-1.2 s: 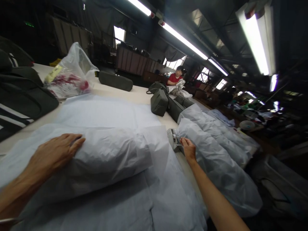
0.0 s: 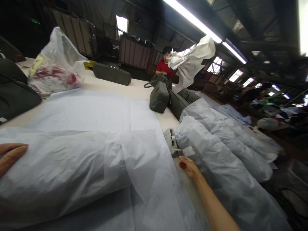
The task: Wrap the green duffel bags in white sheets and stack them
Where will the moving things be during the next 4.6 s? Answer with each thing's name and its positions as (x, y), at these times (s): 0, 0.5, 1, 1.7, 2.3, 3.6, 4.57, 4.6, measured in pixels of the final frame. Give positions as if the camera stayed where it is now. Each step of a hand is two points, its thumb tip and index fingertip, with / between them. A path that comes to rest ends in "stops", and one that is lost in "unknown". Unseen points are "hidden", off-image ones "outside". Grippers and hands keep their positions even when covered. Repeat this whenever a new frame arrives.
green duffel bag wrapped in white sheet: hidden hidden (80, 174) (5, 173) (19, 166) (2, 193) (50, 200) (53, 198)
piece of clear tape: (180, 158) (178, 157) (156, 134) (5, 148) (31, 147) hidden hidden hidden
right hand: (178, 155)/(181, 158) (177, 153)/(179, 158) (151, 131)/(153, 134) (6, 153)/(21, 145) (22, 151)/(38, 144) (93, 144)/(105, 123) (139, 205)/(140, 194) (139, 205)/(140, 195)

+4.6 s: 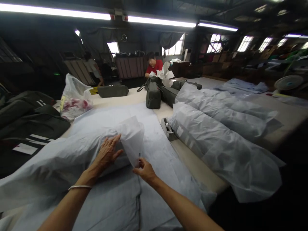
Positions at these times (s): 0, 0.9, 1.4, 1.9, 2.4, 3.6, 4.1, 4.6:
green duffel bag wrapped in white sheet: (79, 159) (85, 158) (86, 157) (88, 157) (89, 155) (81, 159) (84, 161) (86, 159)
left hand: (120, 149)/(121, 135) (122, 143)/(121, 137) (125, 147)/(120, 134) (116, 148)/(113, 140) (118, 162)/(117, 165) (109, 161)/(106, 165) (107, 158)/(104, 143) (110, 158)/(106, 141)
right hand: (134, 169)/(136, 164) (143, 140)/(143, 143) (136, 124)/(139, 128) (138, 120)/(139, 124) (136, 119)/(138, 120) (169, 130)/(170, 132) (171, 131)/(171, 133) unknown

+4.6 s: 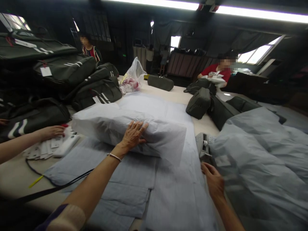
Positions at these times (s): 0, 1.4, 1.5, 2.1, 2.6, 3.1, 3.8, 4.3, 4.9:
green duffel bag wrapped in white sheet: (128, 130) (117, 123) (118, 123) (116, 122) (116, 126) stops
piece of clear tape: hidden (144, 139) (145, 138) (147, 138) (133, 149) (117, 153) (89, 164) (89, 163) (85, 169)
left hand: (144, 140)/(148, 124) (143, 137)/(147, 124) (142, 136)/(147, 123) (139, 139)/(147, 124) (127, 144)/(132, 145) (111, 160)/(120, 157) (88, 158)/(97, 165) (84, 169)/(95, 170) (83, 169)/(87, 176)

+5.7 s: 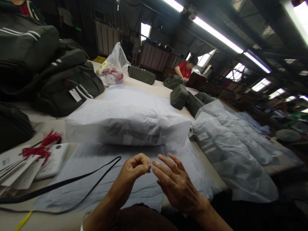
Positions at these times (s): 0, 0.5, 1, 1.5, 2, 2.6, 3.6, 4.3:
piece of clear tape: (151, 166) (150, 165) (160, 163) (163, 150) (159, 147) (159, 137) (158, 132) (157, 133)
left hand: (149, 167)/(144, 171) (149, 168)/(145, 172) (156, 166)/(152, 169) (157, 154)/(154, 155) (157, 151)/(154, 153) (155, 137)/(155, 140) (153, 131)/(151, 135) (154, 133)/(151, 134)
right hand: (164, 179)/(153, 170) (168, 168)/(163, 166) (166, 163)/(160, 160) (166, 147)/(165, 150) (161, 147)/(161, 149) (163, 136)/(163, 137) (161, 135)/(159, 134) (159, 132)/(157, 135)

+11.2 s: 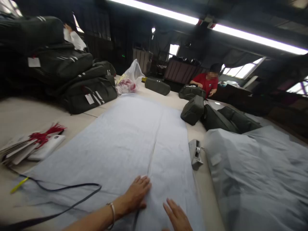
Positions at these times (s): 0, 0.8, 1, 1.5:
left hand: (146, 207)/(154, 186) (125, 194)/(125, 198) (124, 204)/(123, 208) (110, 197)/(113, 190)
right hand: (162, 230)/(158, 206) (149, 212)/(150, 198) (149, 211)/(150, 198) (149, 213)/(150, 198)

